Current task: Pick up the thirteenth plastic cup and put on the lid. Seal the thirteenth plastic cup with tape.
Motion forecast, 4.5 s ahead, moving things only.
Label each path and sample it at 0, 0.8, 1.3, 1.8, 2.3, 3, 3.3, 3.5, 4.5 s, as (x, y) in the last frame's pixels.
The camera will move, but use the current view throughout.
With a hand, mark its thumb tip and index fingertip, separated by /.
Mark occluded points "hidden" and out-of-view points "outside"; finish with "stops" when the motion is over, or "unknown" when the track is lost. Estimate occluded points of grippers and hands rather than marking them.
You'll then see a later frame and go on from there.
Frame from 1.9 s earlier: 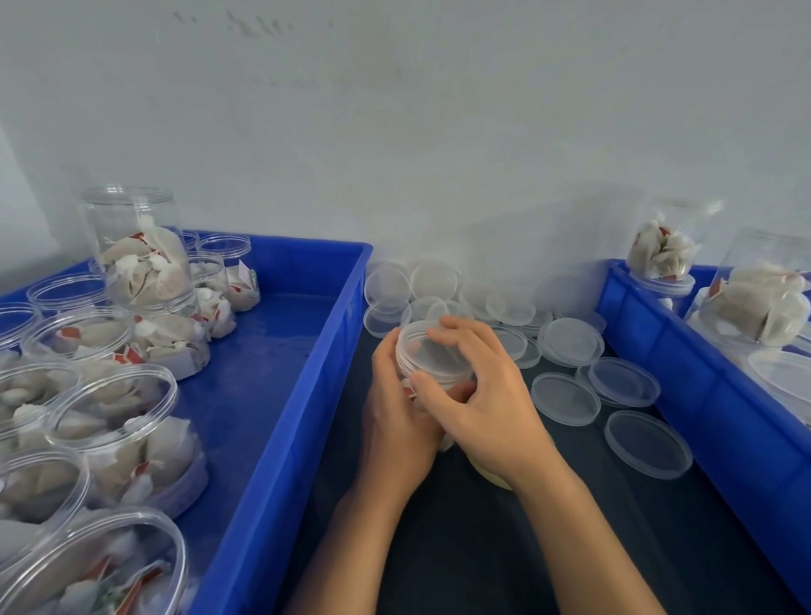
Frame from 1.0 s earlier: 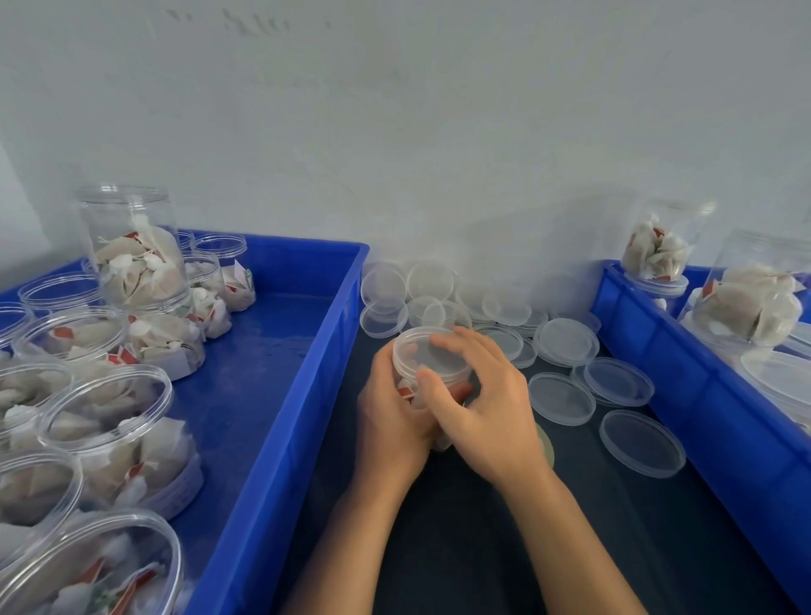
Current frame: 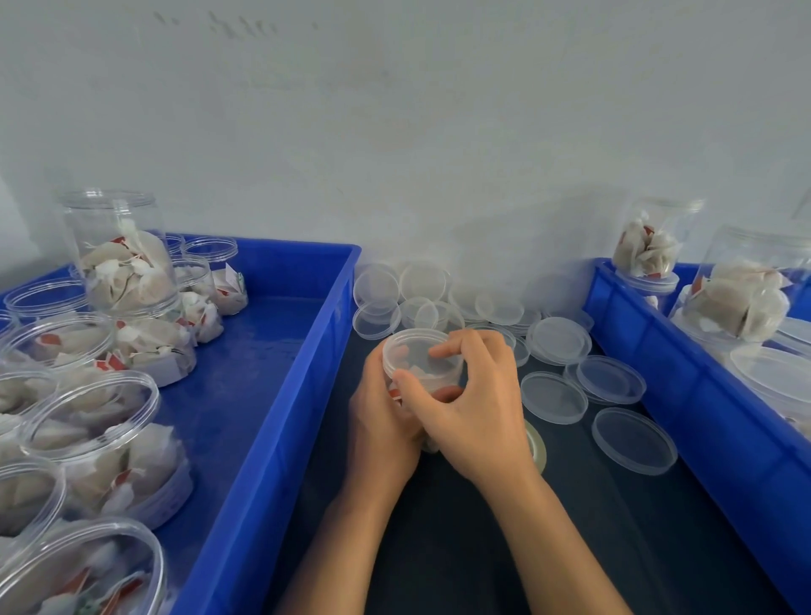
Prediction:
clear plastic cup of tea bags: (417, 398) (415, 398) (413, 391) (402, 379) stops
translucent round plastic lid: (422, 355) (419, 353) (412, 346) (402, 341) stops
roll of clear yellowish tape: (502, 450) (502, 450) (502, 450) (499, 410) (500, 382) (496, 381) (495, 381) (492, 379) (499, 377)
left hand: (457, 389)/(414, 343) (437, 374)/(407, 345) (446, 367)/(388, 333) (416, 367)/(382, 343) (473, 394)/(469, 364) (464, 395)/(460, 396) (462, 390)/(456, 385) (463, 387)/(458, 369) (458, 400)/(450, 405)
right hand: (402, 376)/(433, 358) (391, 373)/(430, 370) (487, 356)/(483, 367) (482, 420)/(473, 376) (482, 405)/(479, 360) (485, 425)/(471, 367) (481, 421)/(473, 364) (480, 417)/(467, 364) (479, 412)/(470, 364)

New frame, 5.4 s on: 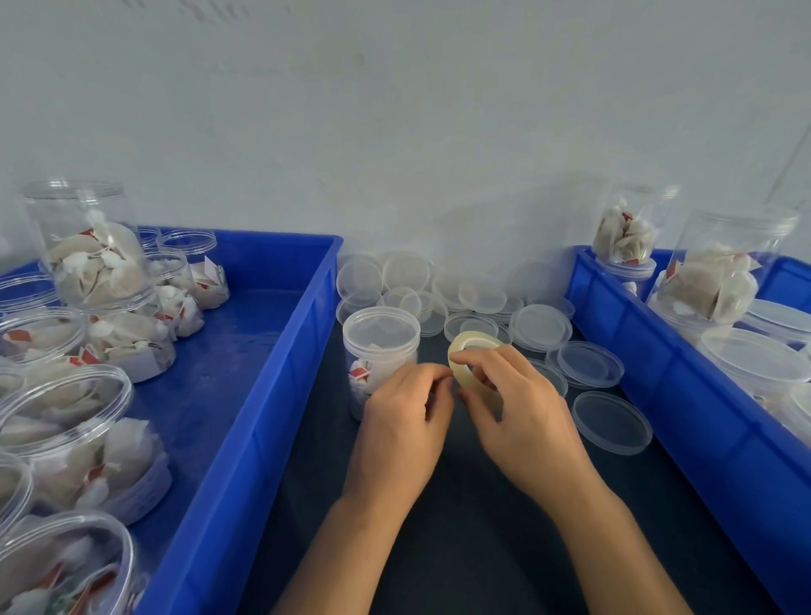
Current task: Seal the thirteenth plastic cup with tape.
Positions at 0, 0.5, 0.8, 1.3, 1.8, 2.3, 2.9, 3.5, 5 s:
clear plastic cup of tea bags: (380, 364) (380, 364) (380, 364) (382, 365) (405, 381) (412, 391) stops
translucent round plastic lid: (381, 330) (381, 330) (381, 330) (382, 330) (419, 341) (431, 348) (434, 349) (422, 344) (430, 345)
roll of clear yellowish tape: (479, 370) (482, 395) (485, 399) (491, 398) (498, 396) (502, 399) (502, 401) hidden (493, 408)
left hand: (447, 384)/(449, 376) (443, 381)/(447, 380) (444, 374)/(448, 362) (394, 357)/(348, 322) (428, 369)/(374, 297) (454, 386)/(405, 300) (461, 367)/(409, 299) (434, 358)/(390, 312) (464, 365)/(396, 294)
right hand: (463, 392)/(456, 359) (458, 394)/(448, 380) (461, 390)/(450, 397) (464, 382)/(463, 395) (469, 376)/(466, 390) (468, 374)/(467, 395) (465, 373)/(473, 396) (480, 376)/(468, 372) (465, 366)/(467, 370)

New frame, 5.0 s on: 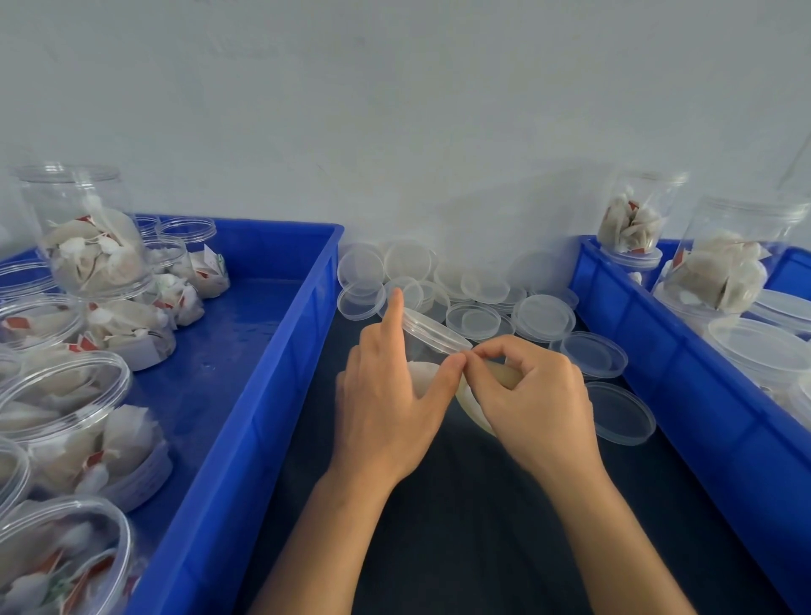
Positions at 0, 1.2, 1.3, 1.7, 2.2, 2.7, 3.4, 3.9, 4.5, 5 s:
clear plastic cup of tea bags: (412, 380) (415, 396) (417, 396) (422, 401) (418, 389) (412, 400) (408, 405) (420, 383) (404, 381) (409, 389)
translucent round plastic lid: (431, 332) (428, 341) (430, 340) (439, 345) (432, 340) (420, 342) (421, 346) (440, 338) (427, 338) (431, 340)
left hand: (465, 353)/(397, 281) (430, 343)/(404, 311) (430, 342)/(407, 312) (431, 348)/(411, 317) (460, 344)/(409, 301) (419, 332)/(404, 325) (414, 340)/(398, 324) (464, 377)/(422, 318) (456, 393)/(403, 315) (455, 393)/(407, 319)
right hand: (467, 354)/(469, 358) (479, 357)/(478, 358) (482, 358)/(479, 364) (485, 358)/(455, 336) (470, 356)/(449, 337) (471, 363)/(453, 336) (461, 363)/(439, 335) (472, 355)/(453, 345) (467, 357)/(454, 336) (461, 360)/(450, 344)

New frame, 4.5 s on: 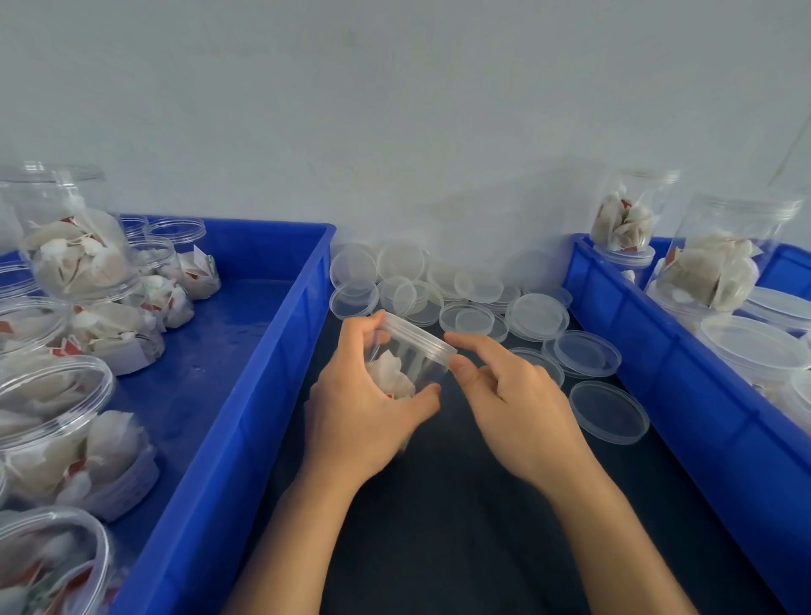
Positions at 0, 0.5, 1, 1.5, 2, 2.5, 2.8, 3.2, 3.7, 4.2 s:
clear plastic cup of tea bags: (395, 383) (400, 391) (387, 381) (386, 391) (388, 393) (375, 391) (379, 395) (388, 405) (396, 407) (400, 416)
translucent round plastic lid: (418, 339) (423, 341) (408, 339) (405, 339) (410, 343) (390, 338) (397, 341) (400, 345) (410, 346) (413, 348)
roll of clear yellowish tape: (493, 385) (492, 384) (484, 384) (475, 383) (471, 390) (471, 387) (471, 386) (471, 386) (475, 382) hidden
left hand: (448, 394)/(394, 316) (446, 394)/(398, 320) (417, 341)/(384, 320) (399, 333)/(382, 329) (399, 336)/(378, 314) (402, 335)/(378, 329) (404, 336)/(385, 332) (390, 325)/(394, 351) (422, 346)/(391, 314) (398, 337)/(401, 331)
right hand: (459, 358)/(446, 336) (453, 361)/(442, 345) (448, 362)/(430, 334) (447, 360)/(435, 341) (440, 365)/(434, 343) (437, 369)/(419, 336) (443, 366)/(426, 337) (438, 358)/(426, 336) (438, 362)/(433, 344) (458, 363)/(438, 338)

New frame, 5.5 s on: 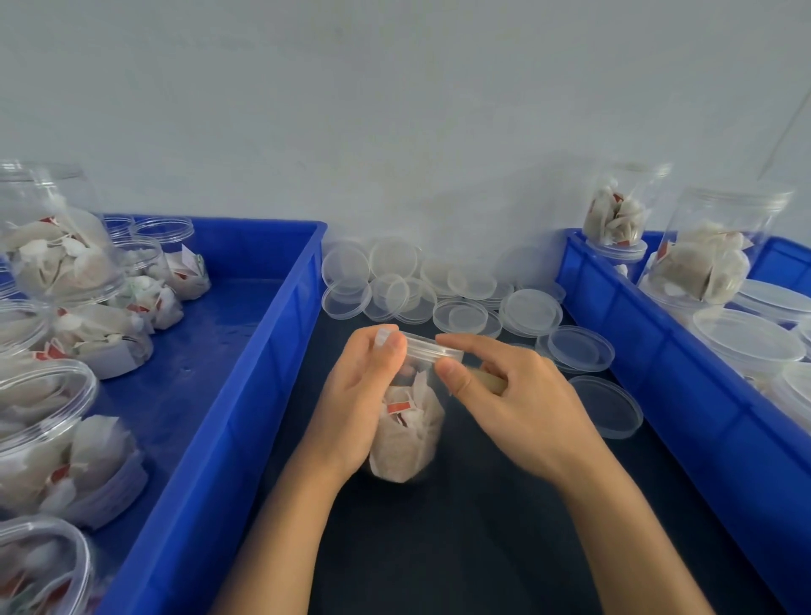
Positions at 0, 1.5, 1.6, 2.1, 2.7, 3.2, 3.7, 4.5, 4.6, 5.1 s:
clear plastic cup of tea bags: (407, 413) (405, 407) (401, 409) (405, 424) (400, 411) (408, 421) (397, 418) (387, 398) (392, 403) (370, 399)
translucent round plastic lid: (419, 346) (410, 345) (406, 345) (414, 354) (407, 344) (416, 353) (408, 352) (391, 334) (387, 329) (362, 330)
roll of clear yellowish tape: (490, 382) hidden (474, 395) hidden hidden hidden hidden (470, 356) (507, 345) (463, 386)
left hand: (400, 334)/(408, 330) (419, 336)/(398, 343) (408, 332)/(395, 344) (397, 333)/(411, 353) (404, 334)/(389, 321) (426, 353)/(406, 322) (435, 367)/(399, 333) (425, 344)/(375, 324) (416, 345)/(375, 323) (386, 349)/(353, 328)
right hand: (447, 364)/(439, 336) (455, 354)/(432, 327) (473, 354)/(445, 329) (457, 356)/(433, 338) (462, 355)/(438, 330) (456, 357)/(441, 341) (450, 365)/(460, 381) (449, 332)/(459, 349) (484, 319)/(490, 337) (430, 359)/(448, 374)

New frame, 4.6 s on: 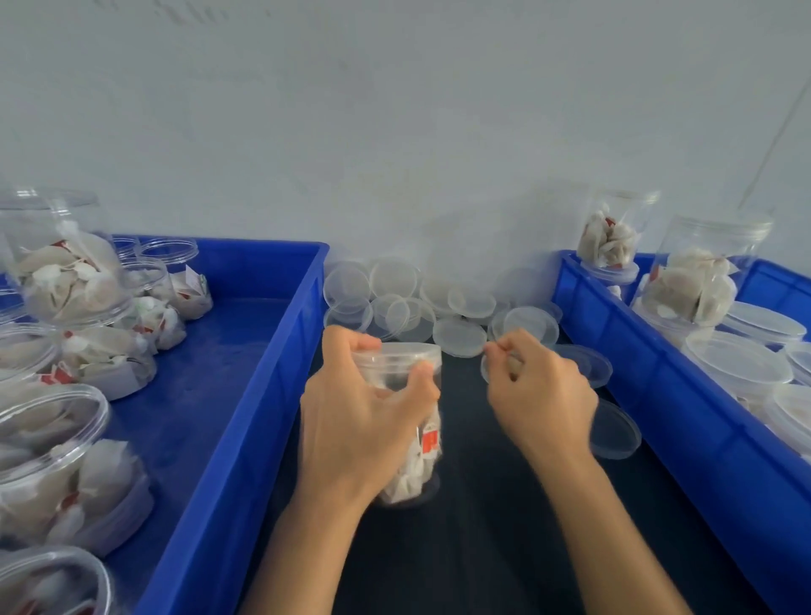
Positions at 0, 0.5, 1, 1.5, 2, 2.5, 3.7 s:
clear plastic cup of tea bags: (402, 429) (381, 424) (380, 428) (374, 408) (414, 383) (521, 352) (789, 302)
translucent round plastic lid: (397, 355) (373, 356) (373, 361) (370, 353) (413, 338) (523, 312) (807, 254)
roll of clear yellowish tape: (509, 369) (468, 409) (462, 427) (469, 433) (467, 445) stops
left hand: (425, 371)/(385, 349) (396, 375)/(363, 354) (397, 376)/(362, 353) (403, 379)/(356, 345) (463, 381)/(398, 324) (564, 386)/(492, 279) (782, 304)/(740, 260)
right hand: (487, 344)/(493, 361) (435, 383)/(452, 397) (422, 410)/(438, 399) (422, 428)/(432, 428) (410, 452)/(436, 346) (514, 377)/(542, 289) (785, 308)/outside

